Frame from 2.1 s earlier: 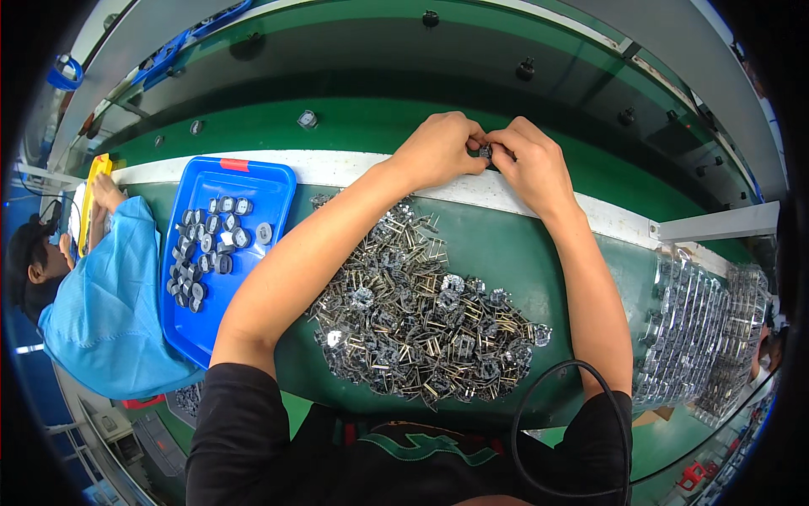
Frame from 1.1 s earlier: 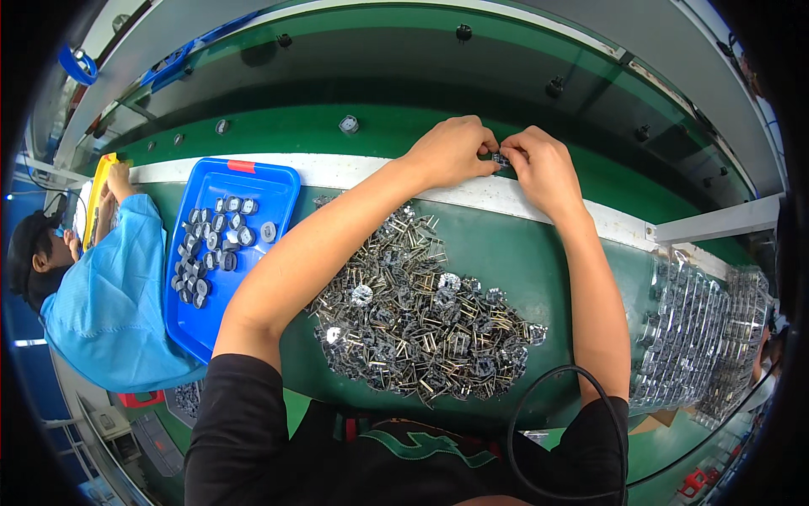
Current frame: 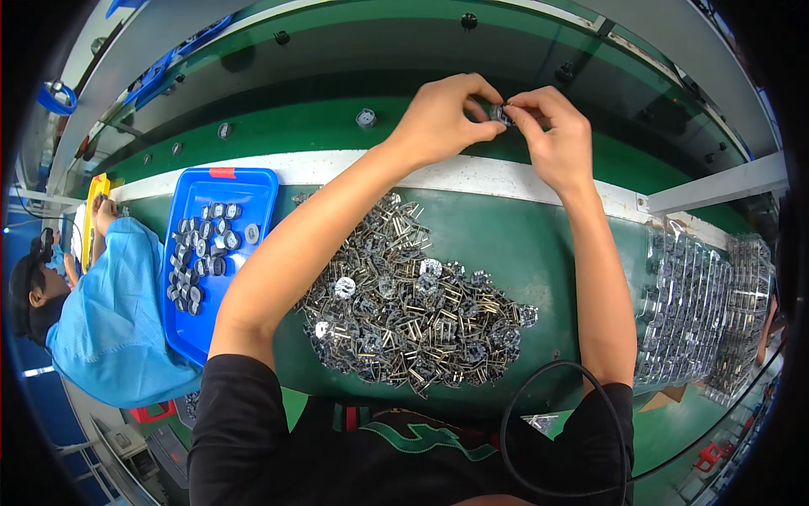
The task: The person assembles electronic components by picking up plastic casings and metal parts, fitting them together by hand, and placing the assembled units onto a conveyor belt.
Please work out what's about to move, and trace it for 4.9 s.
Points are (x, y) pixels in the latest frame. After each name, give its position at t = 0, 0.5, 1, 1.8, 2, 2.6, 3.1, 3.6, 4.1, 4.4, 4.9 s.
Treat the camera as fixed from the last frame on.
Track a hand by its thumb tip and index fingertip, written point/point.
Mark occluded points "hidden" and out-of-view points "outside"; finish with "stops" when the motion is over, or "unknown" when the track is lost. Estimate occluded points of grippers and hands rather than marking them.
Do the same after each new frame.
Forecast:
round gray plastic casing: (497, 114) (477, 102) (476, 108) hidden hidden (494, 44) stops
metal pronged insert: (504, 115) (501, 101) (484, 107) hidden hidden (494, 42) stops
round gray plastic casing: (367, 118) (367, 118) (367, 118) (367, 118) (367, 118) (478, 133) (474, 137) (450, 95) (442, 102) (442, 95) (451, 99)
metal pronged insert: (527, 315) (527, 315) (527, 315) (527, 315) (527, 315) (529, 306) (523, 301) (548, 217) (466, 93) (453, 101) (460, 103)
left hand: (496, 132)/(491, 105) (474, 125)/(477, 75) (477, 130)/(480, 82) (424, 36)/(428, 35) (429, 26)/(423, 29) (477, 125)/(477, 118) (469, 142)/(475, 114) (448, 109)/(448, 85) (449, 125)/(449, 103) (460, 126)/(457, 104) (465, 128)/(461, 105)
right hand: (506, 111)/(507, 104) (513, 98)/(520, 88) (494, 100)/(496, 90) (563, 142)/(542, 113) (599, 253)/(594, 225) (536, 311)/(541, 303) (536, 310)/(541, 302) (556, 203)/(554, 192) (479, 93)/(474, 85) (471, 99)/(467, 96) (475, 104)/(473, 103)

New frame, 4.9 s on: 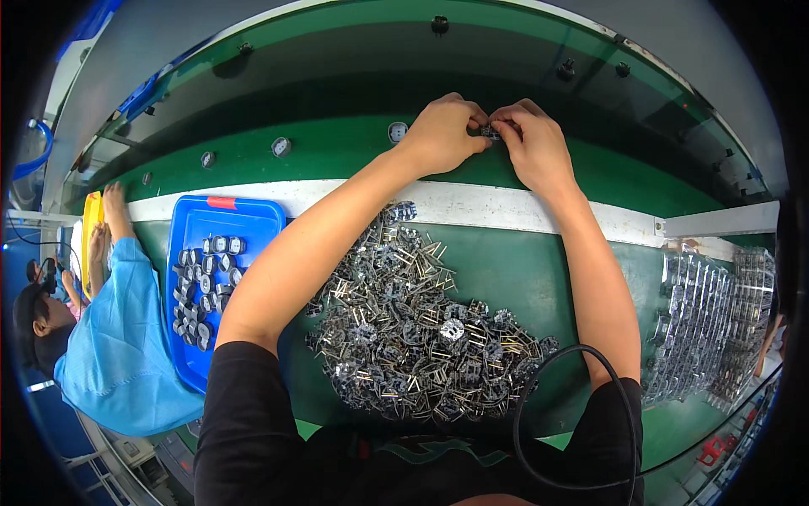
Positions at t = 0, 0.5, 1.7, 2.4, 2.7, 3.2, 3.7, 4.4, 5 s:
round gray plastic casing: (488, 132) (509, 121) (595, 118) stops
metal pronged insert: (494, 132) (511, 120) (595, 114) stops
round gray plastic casing: (398, 132) hidden (476, 147) (484, 156) (494, 165) (496, 166) (507, 166) (502, 77) (562, 122)
metal pronged insert: (547, 345) (547, 345) (562, 319) (561, 270) (557, 240) (521, 172) (514, 168) (504, 75) (563, 119)
round gray plastic casing: (281, 147) (281, 147) (281, 147) (281, 147) (281, 147) (281, 147) (281, 147) (281, 147) (488, 179)
left hand: (488, 147)/(483, 121) (505, 120)/(493, 101) (466, 155)/(474, 131) (473, 161)/(483, 134) (483, 167)/(488, 142) (486, 170)/(489, 144) (502, 174)/(501, 148) (496, 87)/(487, 63) (464, 161)/(481, 135)
right hand: (500, 122)/(497, 120) (547, 141)/(551, 112) (558, 326)/(570, 305) (549, 264)/(550, 250) (558, 240)/(565, 220) (526, 155)/(523, 146) (517, 153)/(514, 150) (561, 319)/(558, 304) (550, 337)/(544, 314)

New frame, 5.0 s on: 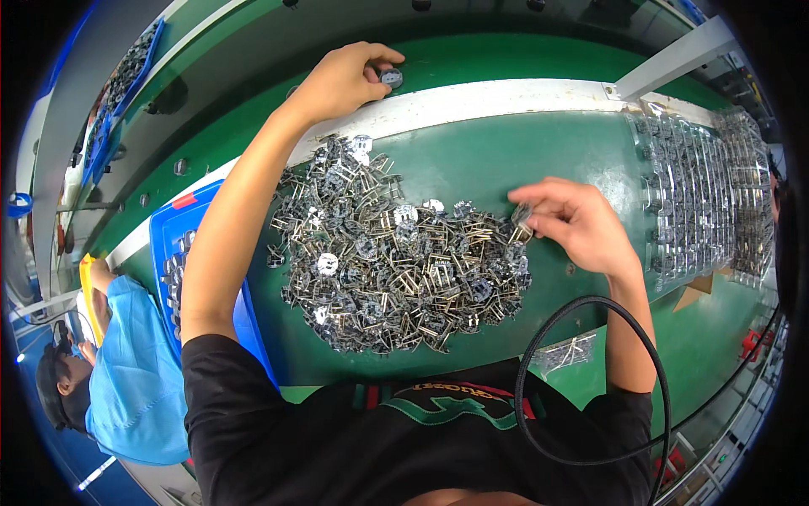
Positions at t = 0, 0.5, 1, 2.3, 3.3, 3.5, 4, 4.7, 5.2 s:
round gray plastic casing: (391, 78) (402, 75) (383, 74) (416, 56) (473, 45) (491, 34) outside stops
metal pronged insert: (521, 215) (518, 155) (430, 132) (423, 43) (480, 40) (496, 30) outside stops
round gray plastic casing: (293, 92) (293, 92) (293, 92) (293, 92) (293, 92) (293, 92) (293, 92) (495, 48) (501, 43)
metal pronged insert: hidden hidden (526, 163) (526, 163) (526, 163) (526, 163) (532, 143) (524, 81) (504, 65)
left hand: (386, 87)/(397, 60) (417, 85)/(413, 63) (409, 84)/(411, 64) (436, 87)/(436, 61) (479, 74)/(463, 56) (487, 58)/(470, 40) (459, 44)/(460, 23) (488, 81)/(473, 56) (505, 82)/(483, 60)
right hand: (531, 226)/(515, 203) (550, 166)/(536, 134) (494, 136)/(487, 121) (459, 57)/(459, 55) (495, 63)/(489, 44) (540, 81)/(533, 52) (534, 169)/(532, 159) (530, 75)/(528, 72) (507, 52)/(507, 54)

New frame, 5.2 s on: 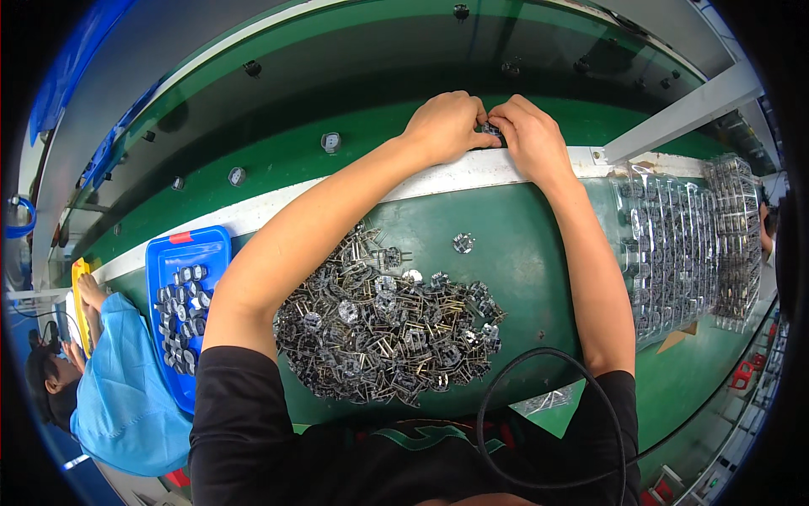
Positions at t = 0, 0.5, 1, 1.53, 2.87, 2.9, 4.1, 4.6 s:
round gray plastic casing: (487, 129) (504, 127) (528, 104) (504, 103) (426, 44) (427, 40) (538, 42) (538, 42)
metal pronged insert: (494, 130) (514, 118) (535, 105) (515, 104) (428, 43) (430, 40) (538, 40) (538, 40)
round gray plastic casing: (177, 183) (177, 183) (177, 183) (177, 183) (177, 183) (177, 183) (401, 233) (392, 270)
metal pronged insert: (463, 243) (463, 243) (463, 243) (463, 243) (463, 243) (463, 243) (416, 239) (393, 277)
left hand: (494, 147)/(475, 123) (511, 142)/(493, 125) (537, 120)/(524, 93) (513, 125)/(509, 86) (431, 34)/(424, 34) (432, 32)/(422, 32) (398, 271)/(404, 208) (385, 290)/(411, 242)
right hand: (498, 118)/(498, 119) (517, 127)/(516, 123) (544, 102)/(539, 99) (532, 106)/(540, 100) (457, 255)/(459, 241) (458, 248)/(462, 238) (427, 240)/(429, 225) (435, 276)/(424, 265)

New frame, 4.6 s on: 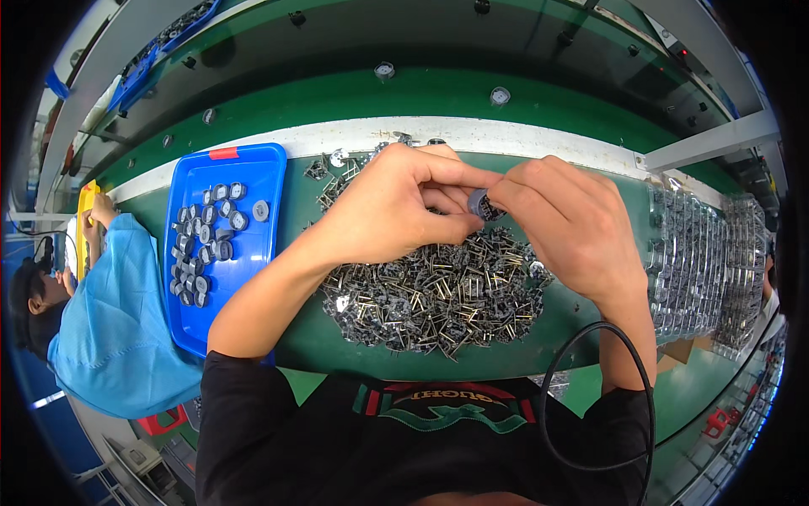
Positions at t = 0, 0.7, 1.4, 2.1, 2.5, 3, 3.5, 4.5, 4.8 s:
round gray plastic casing: (480, 204) (477, 176) (505, 63) (567, 68) (567, 68) hidden hidden hidden hidden
metal pronged insert: (489, 206) (484, 177) (508, 63) (567, 66) (567, 66) hidden hidden hidden hidden
round gray plastic casing: (501, 96) (501, 96) (501, 96) (519, 121) (455, 172) (429, 171) (453, 200) (478, 193) (527, 128)
metal pronged insert: hidden hidden hidden (651, 146) (534, 175) (406, 208) (411, 239) (501, 200) (559, 137)
left hand: (461, 227)/(497, 184) (468, 195)/(483, 162) (506, 59)/(505, 51) (533, 142)/(528, 108) (435, 172)/(447, 142) (410, 179)/(428, 151) (447, 218)/(451, 169) (456, 186)/(458, 154) (484, 141)/(485, 118)
right hand: (520, 216)/(517, 201) (494, 196)/(495, 171) (471, 209)/(479, 205) (563, 155)/(557, 143) (503, 185)/(492, 168) (476, 226)/(462, 211) (485, 190)/(496, 180) (491, 200)/(485, 179) (493, 155)/(489, 145)

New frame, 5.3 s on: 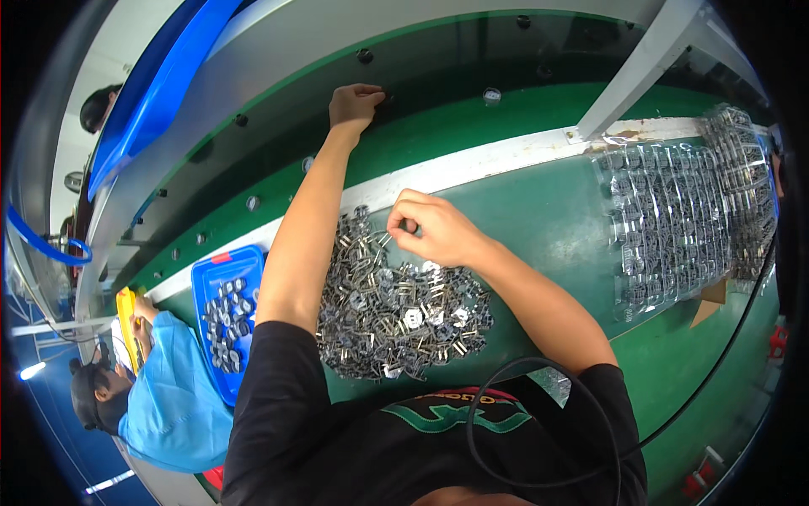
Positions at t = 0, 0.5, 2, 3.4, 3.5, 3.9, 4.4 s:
round gray plastic casing: (382, 97) (486, 69) (486, 69) (486, 69) (486, 69) (486, 69) hidden
metal pronged insert: (384, 97) (486, 68) (486, 68) (486, 68) (486, 68) (486, 68) hidden
round gray plastic casing: (492, 96) hidden (375, 246) (374, 104) stops
metal pronged insert: hidden (400, 214) (357, 245) (374, 101) stops
round gray plastic casing: (308, 164) (308, 164) (308, 164) (402, 179) (401, 204) (411, 234) (395, 234)
metal pronged insert: hidden hidden hidden (420, 192) (411, 201) (394, 234) (384, 234)
left hand: (383, 94)/(381, 91) (498, 102)/(507, 91) (366, 245)/(369, 224) (387, 192)/(385, 164) (383, 220)/(381, 189) (395, 250)/(391, 218) (388, 239)/(386, 219)
right hand: (393, 240)/(392, 230) (401, 211)/(396, 207) (383, 238)/(377, 229) (427, 193)/(424, 181) (419, 199)/(417, 186) (411, 230)/(401, 219) (402, 240)/(386, 220)

